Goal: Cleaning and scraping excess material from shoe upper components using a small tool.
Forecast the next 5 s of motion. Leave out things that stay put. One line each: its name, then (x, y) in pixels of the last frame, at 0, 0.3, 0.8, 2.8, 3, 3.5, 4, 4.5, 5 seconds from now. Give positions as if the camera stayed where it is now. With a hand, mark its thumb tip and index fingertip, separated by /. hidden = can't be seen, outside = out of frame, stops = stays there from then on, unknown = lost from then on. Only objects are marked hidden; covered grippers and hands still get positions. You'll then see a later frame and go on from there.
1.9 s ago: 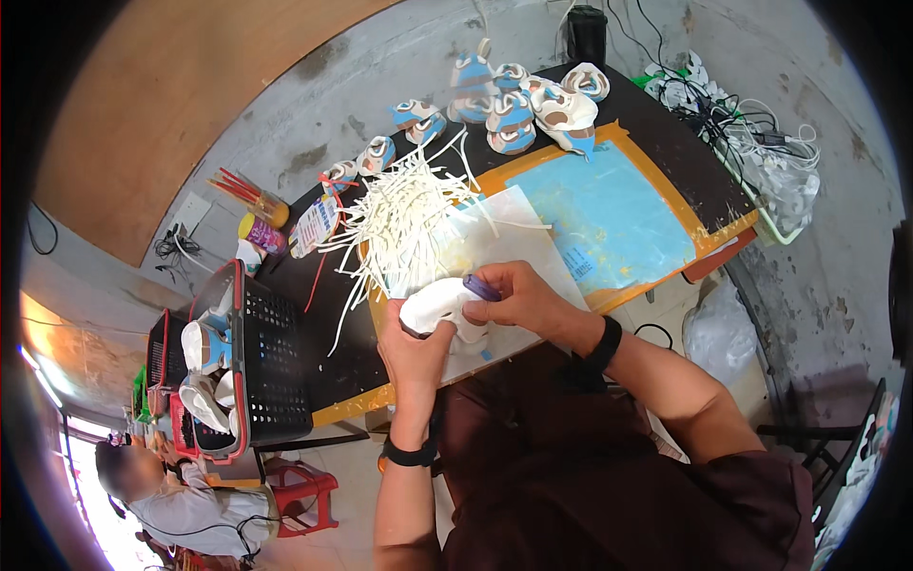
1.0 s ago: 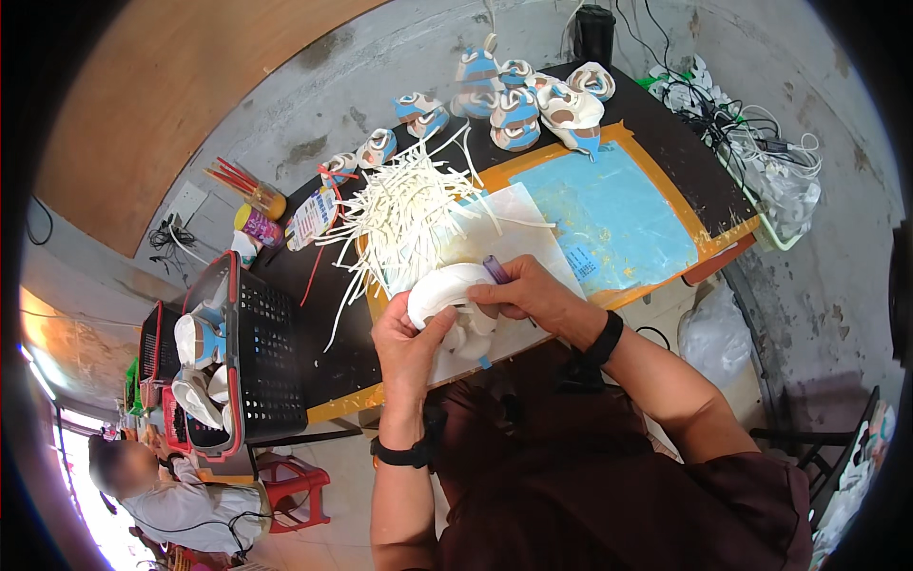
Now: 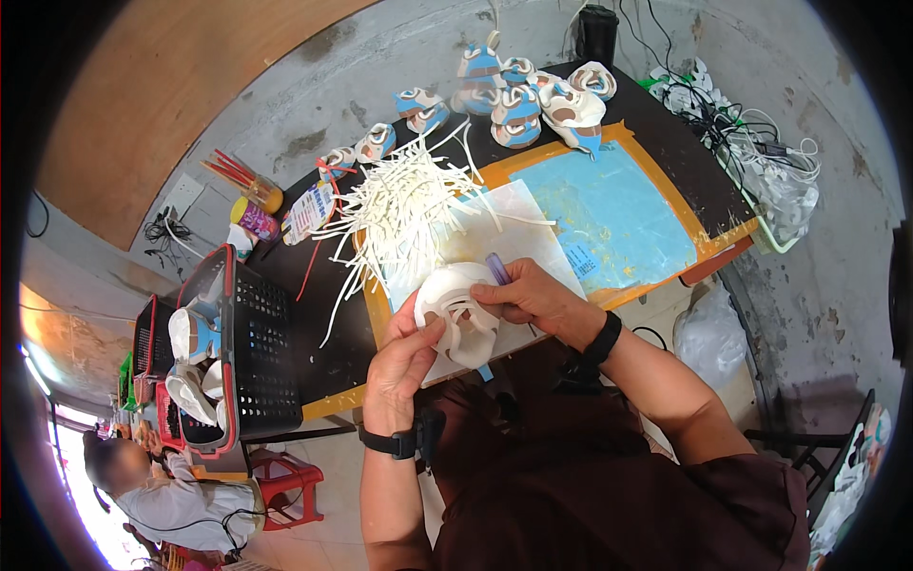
white shoe upper with brown and blue patches: (458, 308) (459, 306) (447, 304) (426, 312) stops
purple lighter: (498, 270) (503, 268) (476, 309) (505, 306) (492, 319) hidden hidden hidden hidden
awl with orange wooden handle: hidden hidden hidden (469, 306) (472, 315) (451, 305) stops
left hand: (446, 326)/(440, 281) (452, 335)/(442, 281) (457, 329)/(444, 280) (418, 312)/(424, 307) (421, 316)/(426, 310) (430, 318)/(432, 311) (433, 327)/(436, 315) (436, 336)/(435, 320) (436, 335)/(435, 317)
right hand: (473, 288)/(480, 302) (477, 285)/(483, 298) (469, 318)/(465, 304) (486, 305)/(481, 297) (473, 326)/(467, 312) (446, 320)/(453, 314) (451, 321)/(457, 313) (453, 322)/(449, 316) (452, 325)/(447, 319)

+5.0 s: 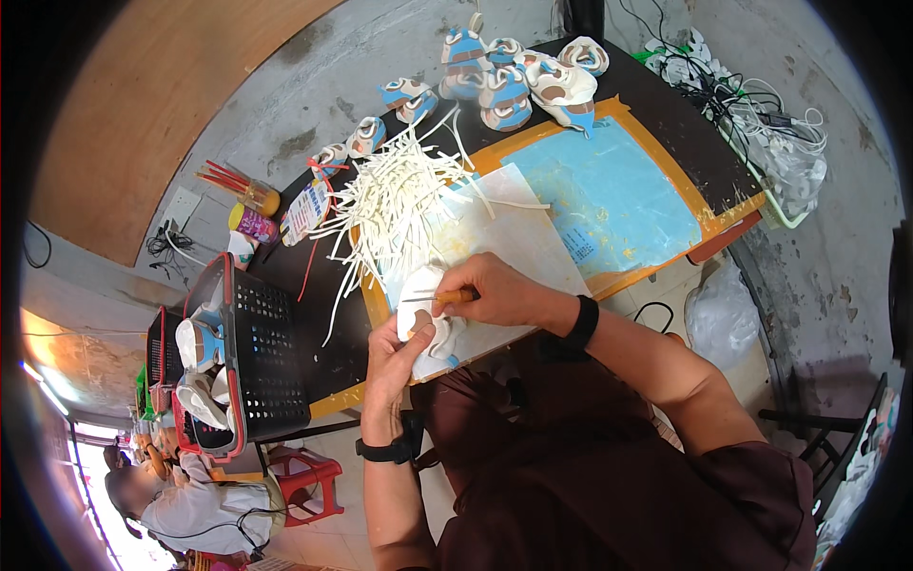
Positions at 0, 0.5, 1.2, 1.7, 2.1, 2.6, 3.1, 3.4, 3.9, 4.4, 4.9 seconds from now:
awl with orange wooden handle: (448, 297) (442, 289) (473, 312) (469, 313) (462, 316) (465, 313) (459, 309) (453, 310) (452, 314) (452, 313) (442, 312)
right hand: (447, 318)/(443, 312) (444, 312)/(443, 300) (476, 320)/(470, 314) (470, 323)/(462, 315) (473, 324)/(475, 322) (470, 322)/(471, 320) (484, 331)/(477, 323) (479, 333)/(472, 323) (456, 318)/(446, 308) (449, 320)/(440, 311) (460, 324)/(451, 318)

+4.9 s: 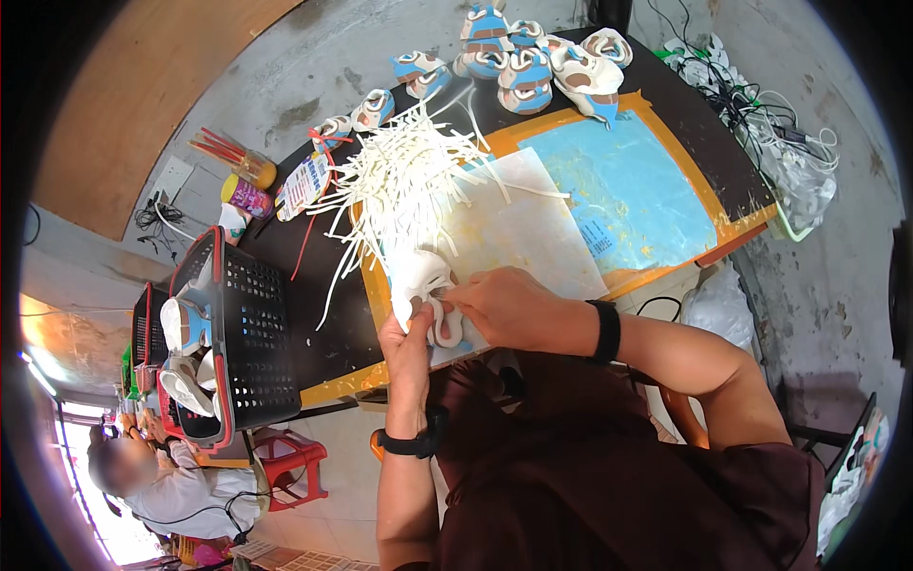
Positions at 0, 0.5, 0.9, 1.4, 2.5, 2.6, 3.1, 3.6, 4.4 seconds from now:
awl with orange wooden handle: (449, 300) (468, 297) (452, 284) (458, 274) (444, 290) (446, 293) (472, 250) (482, 247) (496, 247)
left hand: (427, 303)/(434, 296) (431, 309)/(438, 295) (436, 311)/(437, 296) (439, 312)/(439, 296) (437, 317)/(438, 296) (436, 317)/(438, 297) (421, 309)/(429, 290) (432, 295)/(419, 283) (425, 305)/(425, 290)
right hand: (469, 313)/(459, 306) (471, 305)/(461, 296) (450, 298)/(456, 285) (456, 289)/(463, 290) (442, 304)/(444, 295) (442, 306)/(442, 296) (455, 286)/(472, 278) (457, 285)/(480, 273) (465, 277)/(489, 268)

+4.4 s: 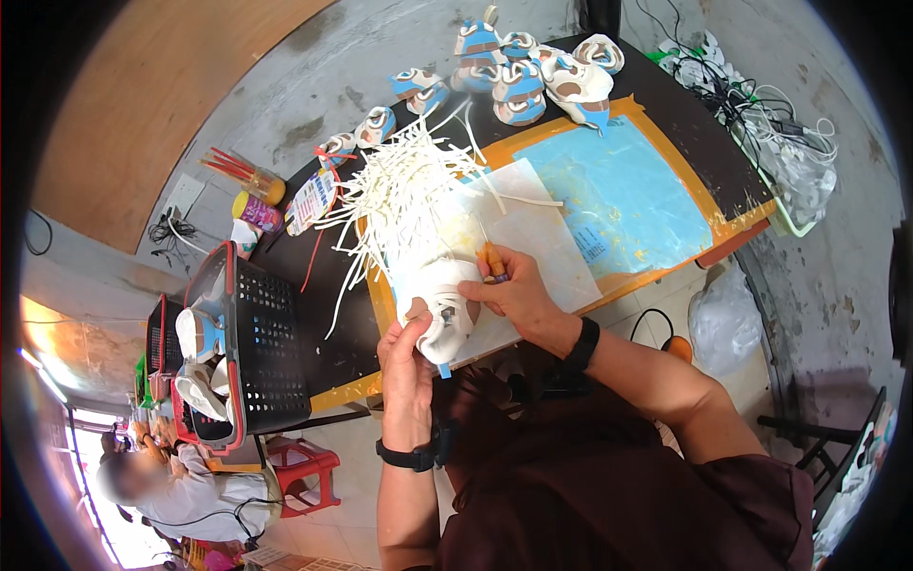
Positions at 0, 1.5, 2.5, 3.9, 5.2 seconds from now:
awl with orange wooden handle: (491, 257) (453, 302) (486, 322) (478, 324) (467, 319)
left hand: (425, 314)/(426, 299) (442, 336)/(443, 319) (437, 325)/(437, 315) (434, 327)/(435, 315) (444, 322)/(437, 300)
right hand: (462, 287)/(485, 277) (459, 324)/(467, 313) (487, 331)/(483, 325) (475, 327)/(479, 327) (470, 314)/(465, 318)

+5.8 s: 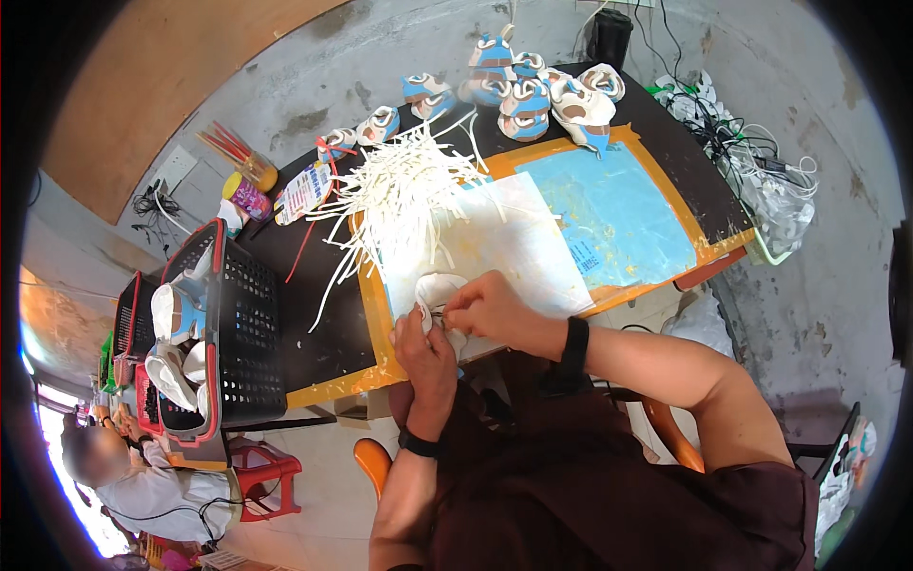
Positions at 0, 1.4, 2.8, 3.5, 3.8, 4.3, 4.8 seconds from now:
white shoe upper with brown and blue patches: (439, 303) (438, 287) (433, 288) (437, 289) (454, 293) (457, 315) (457, 314)
awl with orange wooden handle: (448, 310) (438, 304) (433, 304) (435, 301) (500, 288) (482, 304) (470, 318)
left hand: (430, 324)/(421, 306) (428, 311)/(418, 291) (425, 310)/(414, 297) (426, 311)/(417, 292) (437, 310)/(426, 292) (455, 338)/(460, 330) (452, 334)/(458, 326)
right hand: (455, 319)/(450, 318) (444, 309)/(442, 305) (437, 304)/(437, 306) (440, 312)/(439, 307) (503, 294)/(492, 278) (475, 313)/(487, 315) (480, 317)/(491, 314)

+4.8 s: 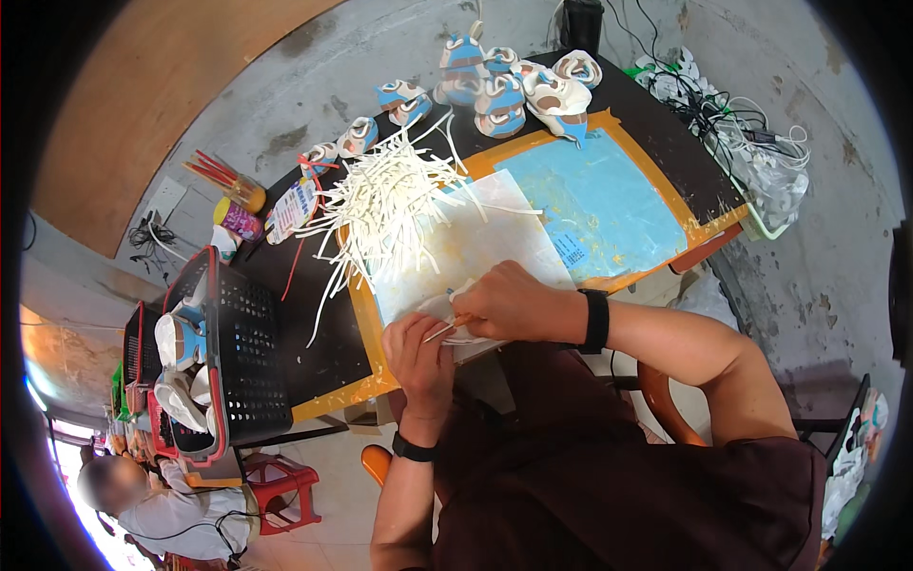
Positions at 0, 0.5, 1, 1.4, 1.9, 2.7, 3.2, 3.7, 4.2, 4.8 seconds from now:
white shoe upper with brown and blue patches: (445, 318) (447, 315) (456, 321) (439, 306) (427, 316) (437, 325) (431, 326) (426, 314) (437, 323) (436, 318)
awl with orange wooden handle: (458, 321) (461, 319) (486, 279) (493, 268) (456, 306) (455, 307) (451, 284) (471, 279) (480, 275) (483, 274)
left hand: (442, 338)/(446, 331) (443, 339)/(447, 329) (441, 346)/(445, 339) (432, 329)/(427, 316) (417, 314)/(425, 304) (435, 320)/(439, 309) (422, 318)/(428, 307) (406, 322)/(415, 304) (428, 337)/(430, 310) (422, 327)/(425, 304)
right hand: (468, 320)/(479, 316) (469, 324)/(480, 314) (478, 285)/(476, 273) (475, 287)/(476, 279) (447, 316)/(447, 305) (455, 327)/(469, 319) (446, 310)/(460, 312) (451, 311)/(457, 307) (460, 312)/(459, 306) (459, 304)/(459, 302)

